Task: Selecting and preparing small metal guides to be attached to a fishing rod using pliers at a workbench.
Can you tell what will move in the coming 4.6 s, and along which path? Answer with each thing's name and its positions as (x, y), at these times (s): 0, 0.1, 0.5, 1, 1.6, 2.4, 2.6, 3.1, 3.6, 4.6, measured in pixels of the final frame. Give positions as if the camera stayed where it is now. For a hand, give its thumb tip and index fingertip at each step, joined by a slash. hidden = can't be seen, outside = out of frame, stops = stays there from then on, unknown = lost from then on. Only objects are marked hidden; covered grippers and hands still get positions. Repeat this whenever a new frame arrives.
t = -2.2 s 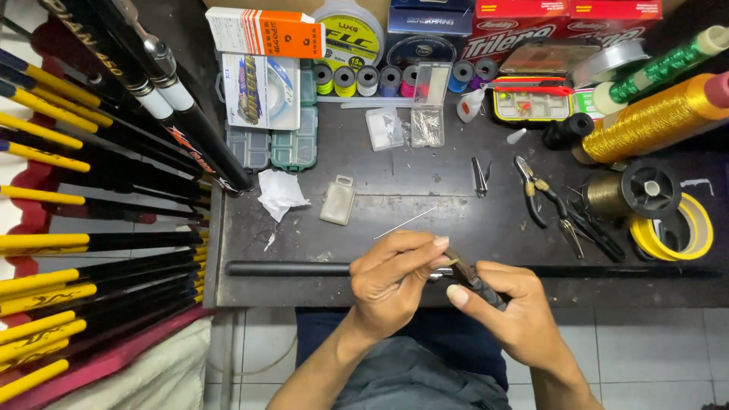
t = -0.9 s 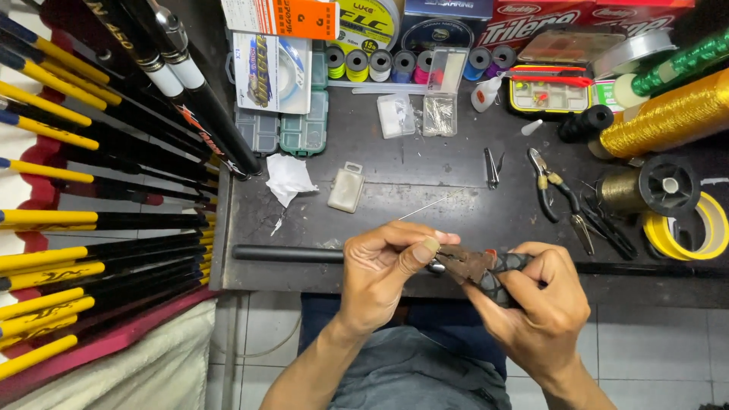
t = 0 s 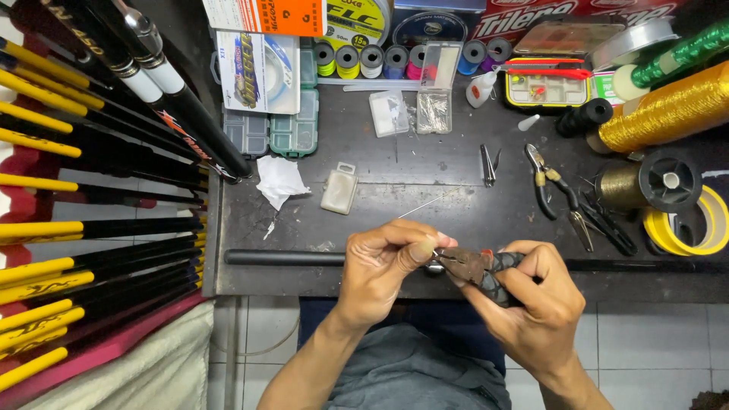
rusty pliers with dark wrapped handles: (485, 271) (488, 271) (515, 274) (529, 273) (531, 185) (512, 166) (510, 161) (549, 169) stops
thin metal wire: (417, 210) (417, 210) (417, 210) (417, 210) (432, 196) (451, 178) (445, 163) (422, 3) (403, 7) (417, 10)
tiny metal guide: (436, 253) (440, 237) hidden hidden hidden hidden hidden hidden hidden hidden
left hand: (430, 249)/(433, 247) (425, 232)/(433, 233) (409, 168)/(407, 173) (402, 158)/(412, 159) (436, 201)/(428, 196) (420, 206)/(432, 183) (442, 181)/(445, 172) (433, 58)/(440, 44) (421, 81)/(425, 67) (420, 87)/(426, 75)
right hand: (456, 269)/(499, 296) (460, 269)/(490, 282) (482, 274)/(509, 293) (491, 273)/(516, 291) (522, 200)/(537, 199) (506, 186)/(524, 179) (506, 179)/(523, 174) (440, 120)/(441, 113) (430, 103)/(437, 108) (441, 103)/(435, 98)

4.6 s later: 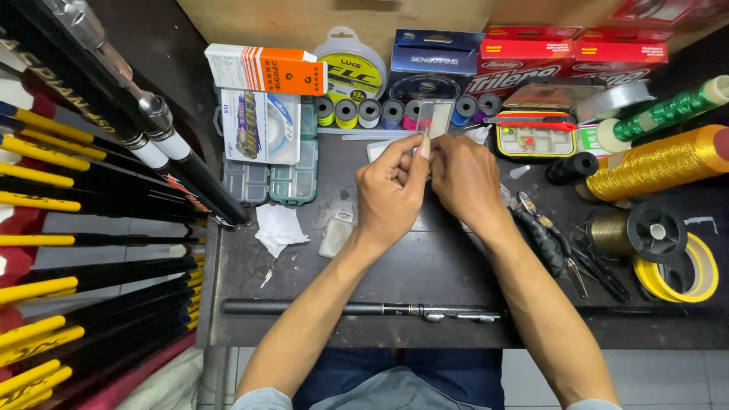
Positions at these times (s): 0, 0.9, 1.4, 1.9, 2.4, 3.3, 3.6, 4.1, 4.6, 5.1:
thin metal wire: (427, 132) (433, 142) (438, 161) hidden hidden hidden hidden hidden hidden hidden
tiny metal guide: hidden hidden hidden hidden (462, 158) (467, 161) (478, 160) (472, 159) (455, 173) (458, 170)
left hand: (420, 152)/(426, 140) (429, 159)/(435, 147) (441, 162)/(448, 148) (440, 175)/(449, 155) (443, 176)/(452, 161) (446, 179)/(462, 161) (439, 181)/(447, 165) (439, 180)/(445, 165) (444, 188)/(465, 174) (439, 182)/(460, 168)
right hand: (439, 158)/(433, 151) (459, 150)/(459, 131) (455, 169)/(467, 140) (466, 158)/(469, 148) (463, 166)/(465, 154) (473, 169)/(479, 155) (484, 166)/(484, 158) (479, 169)/(473, 161) (461, 179)/(457, 169) (462, 175)/(456, 170)

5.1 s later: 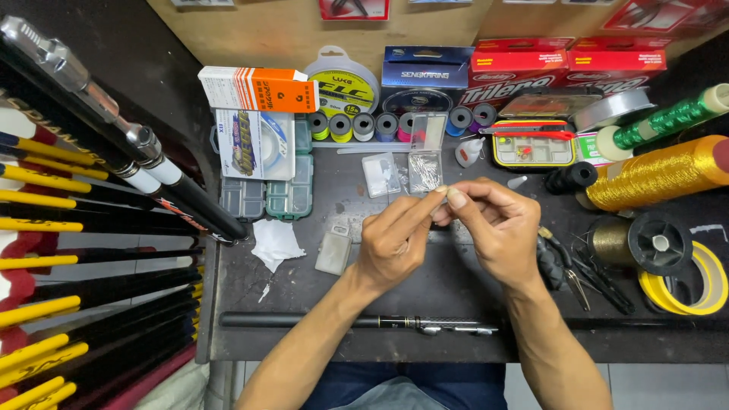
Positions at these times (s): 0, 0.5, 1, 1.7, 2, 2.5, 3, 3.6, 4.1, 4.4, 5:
rusty pliers with dark wrapped handles: (548, 262) (548, 262) (548, 262) (548, 262) (548, 262) (504, 240) (535, 272) (517, 279) (523, 278) (532, 270) (494, 278)
tiny metal guide: (447, 190) (446, 190) (447, 189) (434, 181) (438, 187) (445, 198) (452, 211) (468, 234) (472, 234) (475, 232) (452, 238)
left hand: (428, 203)/(447, 191) (431, 203)/(448, 191) (433, 204)/(447, 189) (426, 197)/(430, 180) (421, 200)/(425, 181) (423, 204)/(428, 185) (440, 228)/(443, 215) (449, 245)/(455, 236) (450, 247)/(460, 238) (450, 241)/(467, 235) (443, 233)/(445, 237)
right hand: (451, 195)/(446, 190) (449, 190)/(442, 193) (448, 189)/(443, 195) (483, 177)/(482, 179) (492, 228)/(510, 217) (503, 245)/(521, 213) (516, 265)/(559, 259) (501, 280)/(533, 290) (505, 282)/(540, 292) (523, 269)/(576, 293) (488, 284)/(515, 288)

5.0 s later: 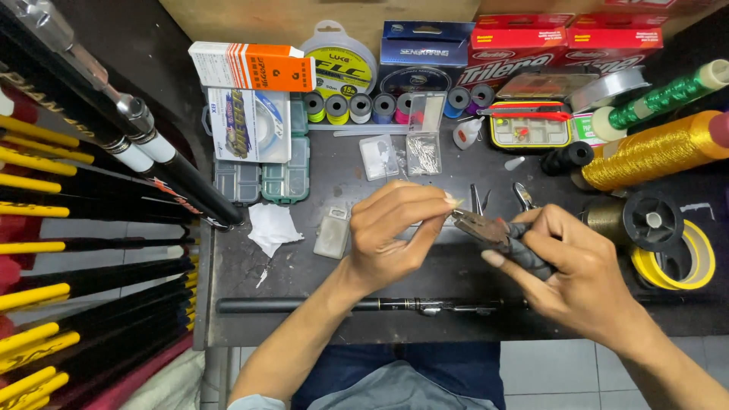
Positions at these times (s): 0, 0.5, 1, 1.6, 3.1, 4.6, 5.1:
rusty pliers with dark wrapped handles: (507, 239) (513, 245) (513, 238) (507, 245) (533, 270) (480, 354) (469, 408)
small translucent beige plastic case: (331, 235) (331, 235) (331, 235) (331, 235) (331, 235) (399, 295) (402, 352)
tiny metal guide: (456, 212) (462, 211) (459, 207) (456, 210) (496, 230) (428, 299) (410, 345)
left hand: (447, 206)/(450, 208) (446, 209)/(455, 215) (450, 206)/(454, 206) (451, 205)/(453, 208) (446, 216)/(451, 188) (409, 292)/(412, 258) (407, 325)/(441, 323)
right hand: (491, 258)/(517, 261) (501, 249)/(543, 268) (503, 245)/(535, 253) (489, 261)/(520, 272) (542, 264)/(521, 270) (471, 322)/(475, 330) (466, 364)/(467, 362)

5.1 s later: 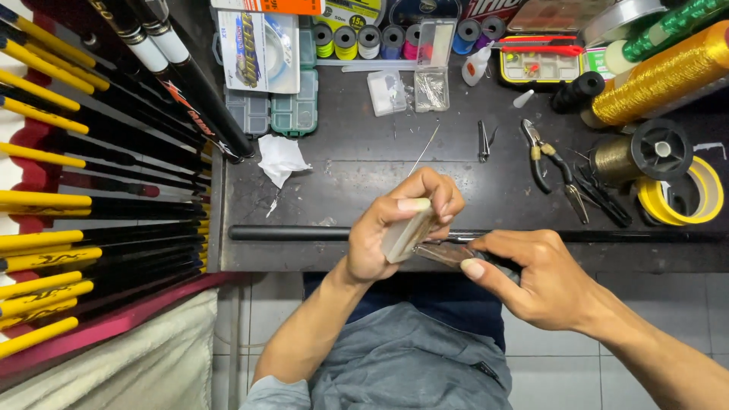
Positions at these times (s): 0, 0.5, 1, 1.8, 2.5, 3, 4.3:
rusty pliers with dark wrapped handles: (469, 260) (480, 241) (480, 210) (459, 201) (470, 206) (478, 214) (479, 218)
small translucent beige plastic case: (407, 232) (440, 184) (342, 151) (344, 161) stops
tiny metal guide: (415, 248) (426, 213) (437, 181) (420, 174) (426, 195) (430, 198) (430, 191)
left hand: (412, 206)/(444, 209) (436, 188)/(433, 179) (365, 153)/(352, 129) (418, 172)/(418, 157) (419, 183)/(423, 180) (423, 186)/(423, 185) (423, 186)/(428, 182)
right hand: (468, 260)/(469, 264) (451, 235)/(477, 263) (478, 221)/(486, 205) (440, 219)/(482, 235) (446, 227)/(479, 233) (464, 223)/(505, 243) (456, 237)/(491, 248)

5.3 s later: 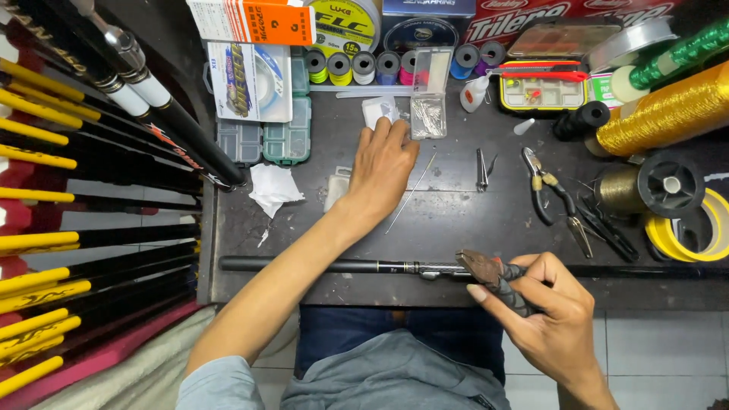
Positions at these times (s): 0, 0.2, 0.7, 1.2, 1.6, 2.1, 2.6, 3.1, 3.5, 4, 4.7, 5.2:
rusty pliers with dark wrapped handles: (501, 279) (500, 277) (527, 195) (522, 175) (519, 174) (563, 186) stops
thin metal wire: (411, 192) (411, 192) (411, 192) (418, 182) (423, 174) (409, 68) (398, 81) (399, 85) (403, 93) (418, 100) (429, 108) hidden
tiny metal guide: hidden hidden hidden hidden hidden hidden hidden (426, 105) (433, 99) (451, 98) (447, 113) (447, 117)
left hand: (386, 160)/(400, 157) (387, 157)/(400, 158) (412, 212)/(412, 197) (387, 207)/(409, 194) (411, 188)/(409, 181) (407, 86)/(418, 81) (396, 109)/(402, 99) (397, 112)/(404, 105) (401, 119)/(409, 104) (415, 118)/(424, 95) (427, 127)/(437, 105) (426, 135)/(441, 114)
right hand: (476, 289)/(504, 304) (474, 286)/(500, 297) (516, 208)/(538, 208) (516, 190)/(543, 185) (502, 168)/(512, 164) (430, 123)/(430, 111) (431, 111)/(425, 106) (429, 110)/(425, 100) (440, 103)/(434, 98) (454, 104)/(456, 93) (450, 119)/(454, 103) (451, 123)/(459, 107)

